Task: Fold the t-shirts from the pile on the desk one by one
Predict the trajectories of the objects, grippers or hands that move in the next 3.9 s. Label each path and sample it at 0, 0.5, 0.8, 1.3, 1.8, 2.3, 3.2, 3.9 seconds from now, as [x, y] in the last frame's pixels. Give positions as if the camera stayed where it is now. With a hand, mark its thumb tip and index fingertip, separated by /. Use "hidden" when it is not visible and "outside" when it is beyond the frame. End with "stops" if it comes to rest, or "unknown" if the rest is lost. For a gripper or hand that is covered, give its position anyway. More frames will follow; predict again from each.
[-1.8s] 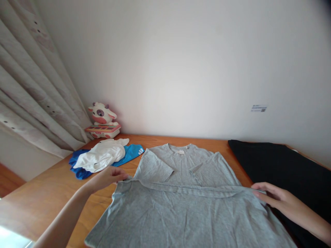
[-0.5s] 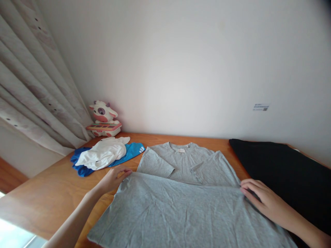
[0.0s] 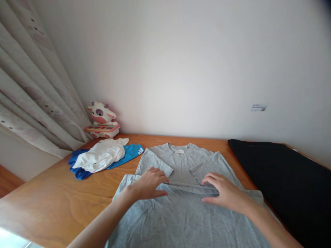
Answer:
grey t-shirt: [184, 198] [183, 193] [184, 195] [183, 196] [185, 195] [187, 196] [181, 197] [181, 185]
left hand: [167, 191]/[167, 184] [172, 179]/[171, 181] [174, 182]/[170, 180] [175, 184]/[173, 182] [174, 184]/[177, 187] [174, 180]/[173, 181] [138, 177]/[129, 179] [189, 221]/[194, 192]
right hand: [204, 198]/[203, 187] [197, 184]/[197, 187] [197, 183]/[200, 186] [199, 187]/[202, 190] [200, 188]/[195, 181] [208, 185]/[212, 188] [227, 191]/[229, 187] [191, 213]/[185, 189]

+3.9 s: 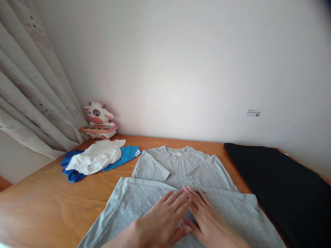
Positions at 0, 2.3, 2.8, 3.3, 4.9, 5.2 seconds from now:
grey t-shirt: [178, 189] [184, 181] [183, 179] [182, 178] [184, 206] [179, 203]
left hand: [186, 226]/[191, 197] [139, 141]/[136, 141] [142, 152]/[140, 148] [123, 197]/[119, 196] [136, 189]/[141, 181] [155, 161]/[157, 159]
right hand: [187, 218]/[182, 193] [224, 149]/[221, 148] unknown

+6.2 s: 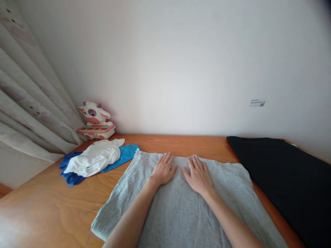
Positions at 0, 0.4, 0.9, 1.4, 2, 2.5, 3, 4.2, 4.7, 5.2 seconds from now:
grey t-shirt: [181, 200] [181, 200] [181, 200] [181, 200] [181, 200] [181, 200] [181, 200] [276, 205] outside outside
left hand: [176, 166]/[174, 157] [158, 161]/[157, 154] [149, 157]/[149, 152] [175, 196]/[176, 169] [162, 158]/[160, 176] [156, 161]/[153, 154] [147, 159]/[143, 157] [201, 127]/[199, 124] outside/[324, 203] outside
right hand: [184, 168]/[188, 157] [206, 165]/[211, 157] [223, 162]/[231, 158] [189, 179]/[186, 169] [190, 179]/[187, 169] [192, 175]/[191, 164] [215, 165]/[218, 162] outside outside outside

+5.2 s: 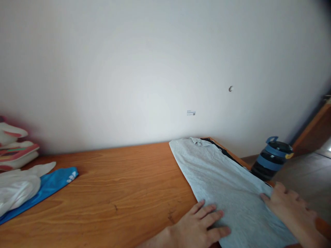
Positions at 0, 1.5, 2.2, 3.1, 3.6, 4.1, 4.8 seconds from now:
white t-shirt with dark print: [18, 188] outside outside [141, 181] [126, 181] [83, 205] [77, 206]
blue t-shirt: [52, 184] [52, 184] outside [15, 213] outside stops
left hand: outside/[228, 229] [10, 207]/outside [44, 188]/[45, 191] [94, 195]/[96, 186] [49, 197]/[53, 186] [102, 200]/[104, 190] [107, 210]/[112, 192]
right hand: [262, 186]/[268, 186] [134, 193]/[134, 189] [132, 195]/[134, 191] [163, 168]/[158, 162] [148, 181]/[155, 168] unknown

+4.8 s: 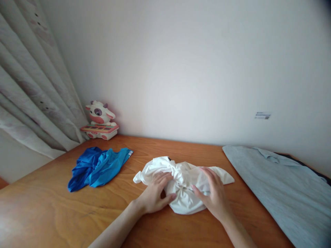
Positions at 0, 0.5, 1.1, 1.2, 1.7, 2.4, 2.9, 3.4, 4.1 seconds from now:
white t-shirt with dark print: [182, 183] [189, 185] [186, 192] [186, 189] [183, 191] [179, 197] [174, 195] [172, 187] [182, 187]
left hand: [174, 194]/[176, 179] [170, 197]/[180, 189] [167, 186]/[169, 184] [162, 175]/[165, 178] [181, 214]/[191, 206] [164, 185]/[165, 176] [156, 170]/[154, 175] [150, 162]/[151, 164] [168, 177]/[174, 176]
right hand: [195, 185]/[199, 169] [205, 175]/[204, 174] [197, 183]/[202, 179] [202, 178]/[205, 181] [197, 188]/[190, 180] [207, 181]/[209, 167] [195, 191]/[199, 172] [197, 183]/[198, 181] [184, 199]/[185, 180]

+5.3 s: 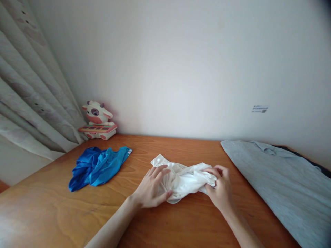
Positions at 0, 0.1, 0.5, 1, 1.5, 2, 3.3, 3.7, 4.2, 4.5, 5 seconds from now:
white t-shirt with dark print: [184, 179] [184, 179] [180, 178] [184, 181] [185, 188] [185, 186] [179, 184] [180, 180] [182, 190] [181, 194] [177, 191]
left hand: [171, 194]/[171, 174] [169, 188]/[169, 173] [152, 162]/[155, 162] [167, 181]/[166, 175] [170, 185]/[171, 180] [153, 164]/[155, 168] [159, 168]/[156, 163] [147, 159]/[142, 159] [160, 180]/[157, 186] [166, 182]/[165, 170] [150, 161]/[149, 163]
right hand: [209, 179]/[203, 172] [204, 180]/[201, 171] [212, 176]/[208, 165] [213, 175]/[212, 170] [210, 176]/[213, 171] [215, 172]/[220, 167] [207, 170]/[211, 164] [222, 165]/[221, 162] [223, 170]/[223, 172] [219, 167]/[227, 166] [215, 168]/[218, 167]

